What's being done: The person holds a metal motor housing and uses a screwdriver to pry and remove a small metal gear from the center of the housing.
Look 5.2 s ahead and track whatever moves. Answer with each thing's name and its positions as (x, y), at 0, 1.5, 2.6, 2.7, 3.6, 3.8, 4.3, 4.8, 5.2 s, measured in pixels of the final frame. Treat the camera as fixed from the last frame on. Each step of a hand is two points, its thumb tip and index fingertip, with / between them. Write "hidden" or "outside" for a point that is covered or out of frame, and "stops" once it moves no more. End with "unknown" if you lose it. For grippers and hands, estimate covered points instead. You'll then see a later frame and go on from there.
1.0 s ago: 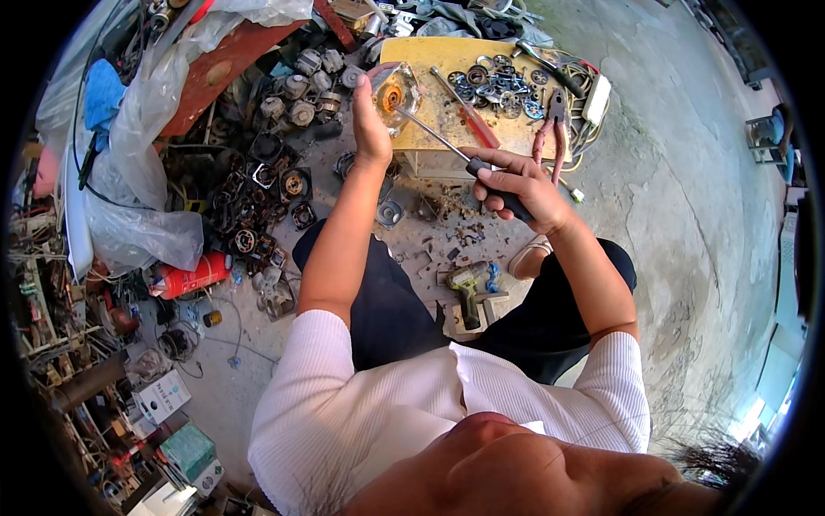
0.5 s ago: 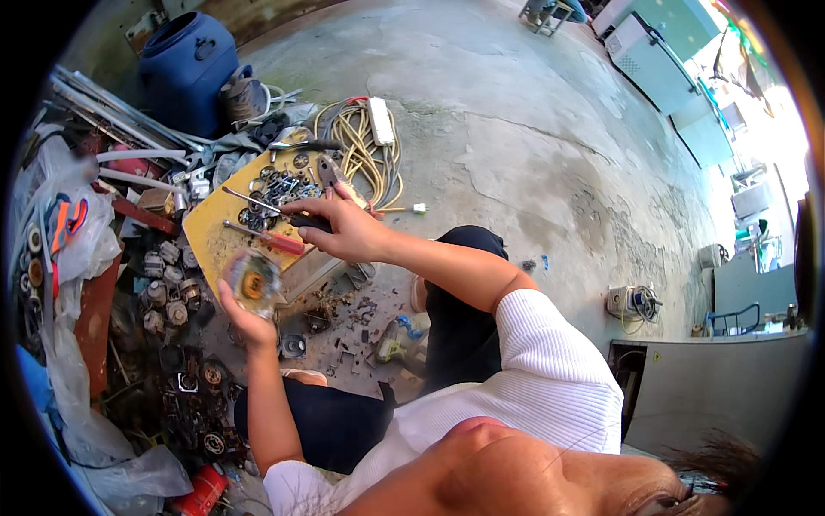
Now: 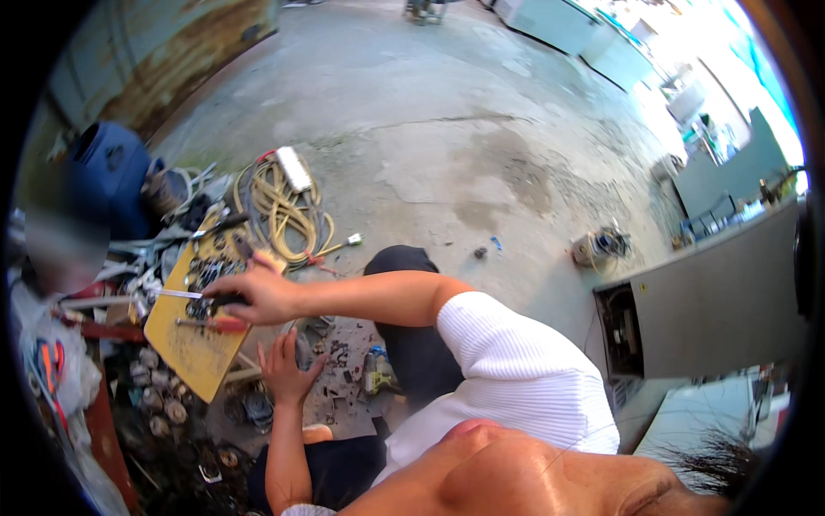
metal motor housing: (297, 351) (299, 366) (293, 375) (298, 372) hidden hidden hidden hidden (192, 381)
black-handled screwdriver: (210, 298) (223, 335) (226, 363) (226, 364) (235, 394) (245, 399) (310, 368) (336, 359) (344, 366)
left hand: (319, 357)/(292, 331) (311, 367)/(293, 346) (307, 376)/(285, 352) (312, 377)/(292, 353) (337, 385)/(306, 350) (336, 383)/(312, 354) (350, 392)/(327, 378) (232, 372)/(239, 358) (159, 389)/(167, 354)
right hand: (233, 313)/(210, 294) (247, 339)/(220, 327) (255, 364)/(229, 355) (254, 366)/(227, 356) (261, 389)/(231, 388) (270, 394)/(241, 393) (331, 378)/(310, 359) (356, 376)/(343, 350) (344, 380)/(332, 360)

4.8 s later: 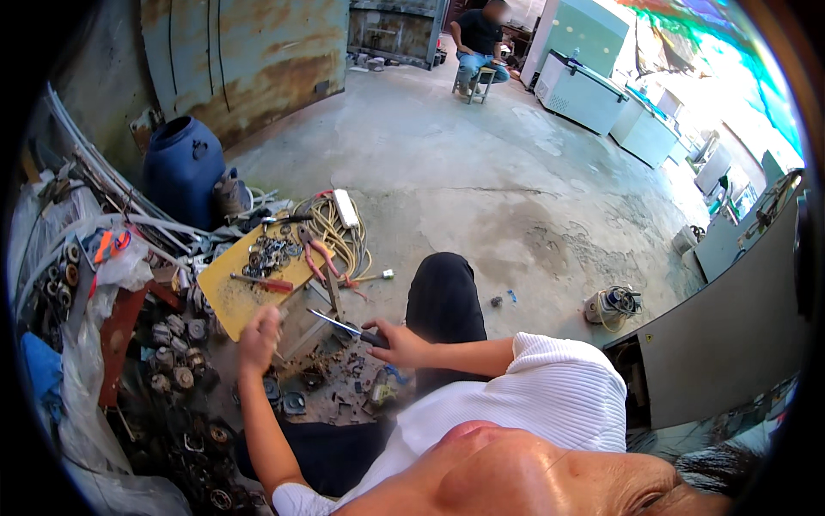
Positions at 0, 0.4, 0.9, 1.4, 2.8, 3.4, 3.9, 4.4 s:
metal motor housing: hidden (231, 315) (241, 302) (247, 306) (247, 309) (247, 308) (266, 278) (247, 294)
black-handled screwdriver: (357, 333) (363, 333) (304, 321) (307, 321) (283, 323) (289, 253) (301, 261) (305, 294)
left hand: (272, 310)/(278, 310) (199, 311)/(218, 288) (202, 296)/(234, 270) (219, 295)/(239, 278) (218, 303)/(234, 286) (216, 298)/(245, 281) (237, 271)/(268, 258) (216, 284)/(244, 267)
right hand: (370, 350)/(364, 328) (360, 344)/(355, 327) (323, 331)/(308, 311) (326, 322)/(312, 313) (291, 326)/(278, 318) (290, 261)/(289, 258) (308, 265)/(305, 259) (317, 297)/(304, 291)

